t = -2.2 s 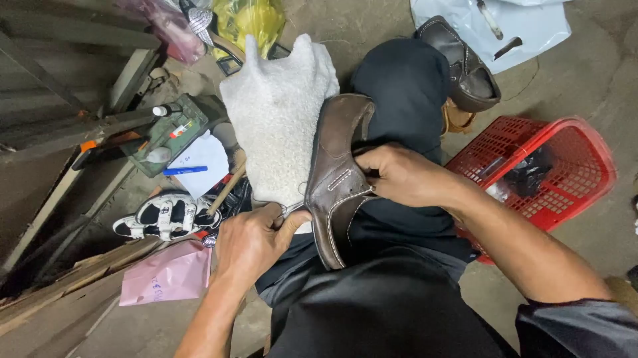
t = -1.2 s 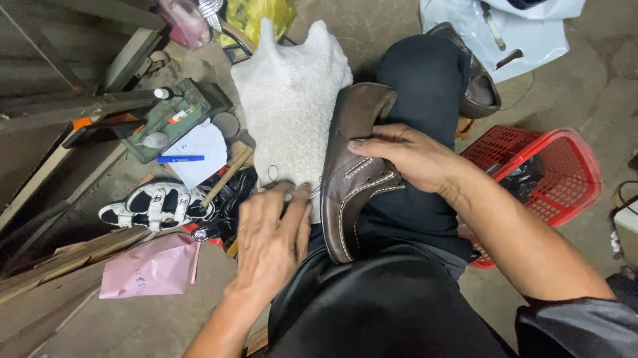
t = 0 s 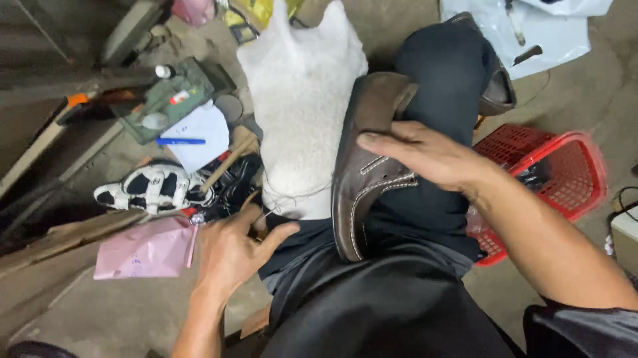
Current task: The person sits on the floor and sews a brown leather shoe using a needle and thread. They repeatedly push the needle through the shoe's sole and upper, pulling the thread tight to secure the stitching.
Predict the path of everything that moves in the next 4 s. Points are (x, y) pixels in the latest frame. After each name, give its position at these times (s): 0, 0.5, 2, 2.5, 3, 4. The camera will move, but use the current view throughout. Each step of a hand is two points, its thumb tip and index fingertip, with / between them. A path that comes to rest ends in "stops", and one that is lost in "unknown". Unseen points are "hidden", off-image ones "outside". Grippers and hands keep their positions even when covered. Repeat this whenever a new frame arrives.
wooden-handled stitching awl: (259, 224) (265, 226) (287, 223) (278, 239) (221, 269) (297, 213)
dark sewing thread: (294, 195) (296, 194) (315, 193) (300, 197) (291, 202) (324, 181)
left hand: (294, 229)/(250, 239) (303, 221)/(271, 233) (317, 222)/(324, 222) (302, 229)/(289, 250) (240, 258)/(242, 277) (320, 187)/(306, 205)
right hand: (361, 139)/(388, 159) (448, 181)/(434, 175) (392, 184)/(395, 155) (325, 206)/(323, 174) (382, 196)/(391, 134) (600, 22)/outside

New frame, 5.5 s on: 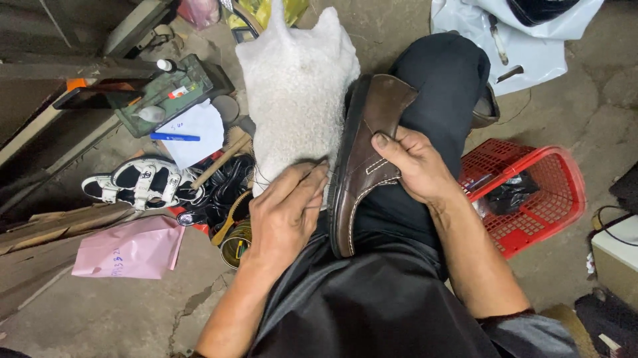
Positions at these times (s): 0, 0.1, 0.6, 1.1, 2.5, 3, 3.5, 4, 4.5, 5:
brown leather shoe: (367, 161) (367, 161) (364, 153) (365, 154) (368, 137) (369, 147) (364, 151) (378, 148) (378, 158) (379, 156)
wooden-handled stitching awl: (313, 207) (316, 200) (142, 237) (173, 206) (303, 206) (258, 194) (310, 218) (348, 230) (355, 219) (371, 224)
dark sewing thread: (321, 167) (321, 165) (296, 184) (306, 180) (293, 184) (309, 184) (298, 186) stops
left hand: (324, 177)/(330, 174) (327, 175)/(333, 173) (170, 234)/(172, 247) (190, 191)/(189, 192) (311, 184)/(322, 187) (268, 200)/(265, 172) (338, 233)/(324, 189) (362, 244)/(344, 197) (331, 247)/(350, 221) (341, 251)/(365, 227)
right hand: (380, 138)/(369, 143) (380, 138)/(367, 142) (387, 148)/(394, 146) (421, 131)/(447, 151) (500, 68)/(500, 97) (437, 129)/(425, 109) (395, 172)/(397, 179) (378, 178)/(381, 171) (403, 178)/(382, 139) (408, 185)/(383, 144)

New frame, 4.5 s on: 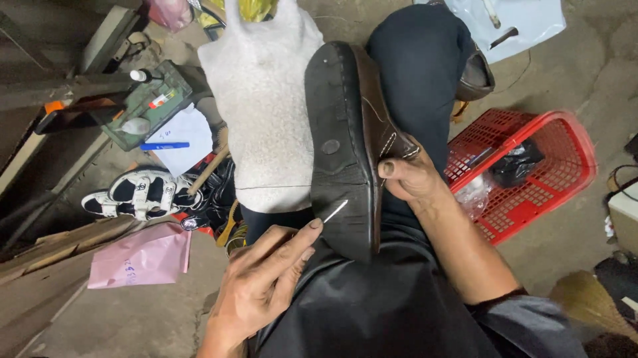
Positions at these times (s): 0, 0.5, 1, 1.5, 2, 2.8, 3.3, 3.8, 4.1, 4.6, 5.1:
brown leather shoe: (355, 149) (353, 148) (340, 116) (347, 129) (353, 143) (343, 132) (338, 133) (348, 153) (350, 152) (354, 134) (347, 143)
wooden-handled stitching awl: (325, 220) (343, 223) (341, 232) (349, 215) (379, 229) (349, 209) (327, 207) (309, 204) (313, 200) (323, 185) (310, 190)
left hand: (304, 251)/(319, 222) (315, 253)/(335, 228) (319, 261)/(332, 238) (328, 249)/(343, 222) (351, 258)/(372, 232) (326, 247)/(344, 216) (302, 242)/(320, 213) (279, 237)/(301, 207) (279, 230)/(308, 202) (303, 225)/(327, 177) (280, 226)/(308, 186)
right hand: (379, 168)/(357, 128) (384, 176)/(357, 134) (371, 170)/(381, 151) (378, 162)/(355, 129) (403, 167)/(361, 125) (373, 155)/(347, 118) (351, 156)/(341, 135) (338, 201)/(336, 188) (337, 196)/(333, 171) (341, 179)/(344, 174) (343, 181)/(349, 181)

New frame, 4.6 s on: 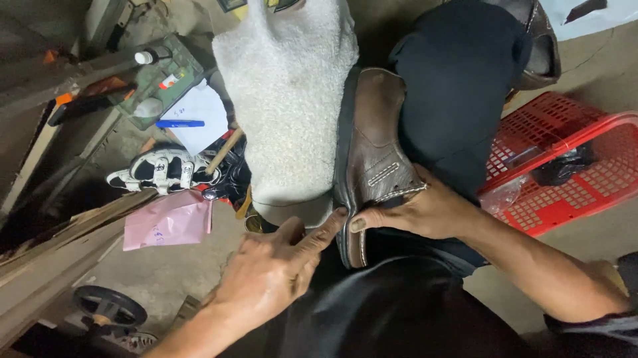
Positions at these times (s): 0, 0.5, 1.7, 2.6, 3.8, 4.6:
brown leather shoe: (373, 164) (363, 178) (359, 184) (353, 191) (346, 200) (348, 203)
wooden-handled stitching awl: (334, 216) (319, 222) (317, 219) (293, 226) (289, 234) (288, 233)
dark sewing thread: (297, 203) (297, 203) (297, 203) (289, 216) (290, 221) (290, 213)
left hand: (311, 255)/(338, 211) (287, 258)/(317, 221) (298, 244)/(311, 249) (282, 237)/(308, 219) (286, 243)/(304, 227) (287, 244)/(304, 227)
right hand: (353, 220)/(357, 209) (355, 224)/(362, 221) (341, 213)/(369, 213) (421, 206)/(398, 171) (451, 132)/(438, 138) (388, 219)/(380, 193)

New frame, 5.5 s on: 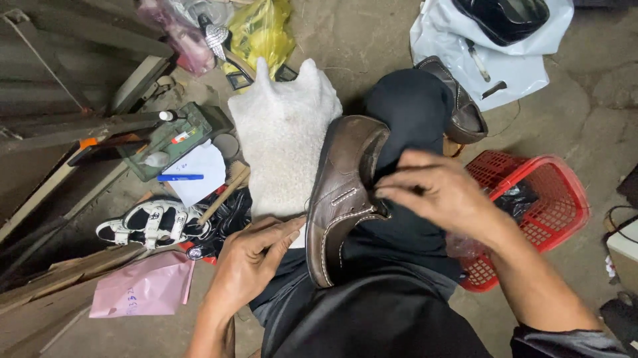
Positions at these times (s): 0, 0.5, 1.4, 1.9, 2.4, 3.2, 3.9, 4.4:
wooden-handled stitching awl: (293, 227) (294, 226) (296, 230) (300, 223) (308, 222) (228, 258) (276, 252) (276, 275)
dark sewing thread: (297, 212) (297, 210) (299, 212) (306, 201) (307, 203) (285, 222) (299, 210) (284, 226)
left hand: (291, 237)/(306, 223) (292, 236)/(306, 222) (287, 241)/(308, 220) (280, 247)/(307, 219) (297, 238)/(307, 225) (253, 262)/(226, 280) (300, 244)/(300, 226) (303, 264)/(280, 292)
right hand: (385, 201)/(376, 190) (402, 163)/(391, 166) (341, 211)/(332, 213) (345, 212)/(333, 213) (355, 196)/(349, 203) (361, 203)/(355, 199) (384, 174)/(374, 162) (342, 191)/(340, 179)

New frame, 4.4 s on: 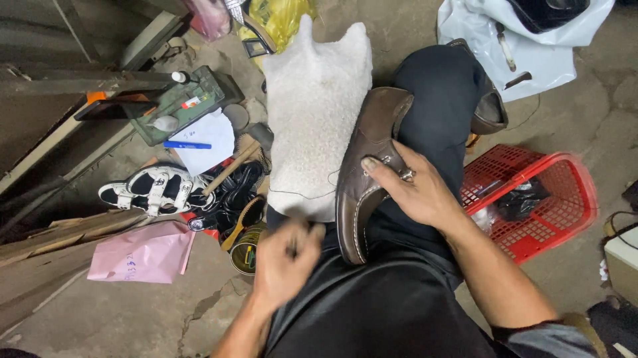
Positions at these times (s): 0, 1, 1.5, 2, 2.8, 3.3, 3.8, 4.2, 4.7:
brown leather shoe: (367, 171) (374, 160) (370, 162) (373, 166) (373, 163) (376, 162) (380, 151) (382, 149) (379, 163)
wooden-handled stitching awl: (292, 245) (303, 201) (325, 200) (285, 228) (248, 222) (316, 217) (328, 219) (333, 214) (307, 226)
dark sewing thread: (304, 195) (324, 184) (331, 179) (328, 191) (303, 185) (322, 171) (344, 140) (325, 153) (313, 186)
left hand: (320, 236)/(295, 261) (319, 188)/(308, 195) (320, 183)/(332, 171) (304, 230)/(307, 228) (268, 205)/(268, 187) (312, 215)/(332, 192) (328, 198)/(342, 193) (333, 201)/(335, 211) (312, 244)/(309, 210)
right hand: (368, 164)/(363, 154) (480, 120)/(504, 139) (400, 153)/(388, 147) (401, 157)/(389, 149) (426, 172)/(443, 170) (517, 98)/(513, 119) (492, 44)/(498, 60) (505, 33)/(504, 61) (429, 141)/(406, 129)

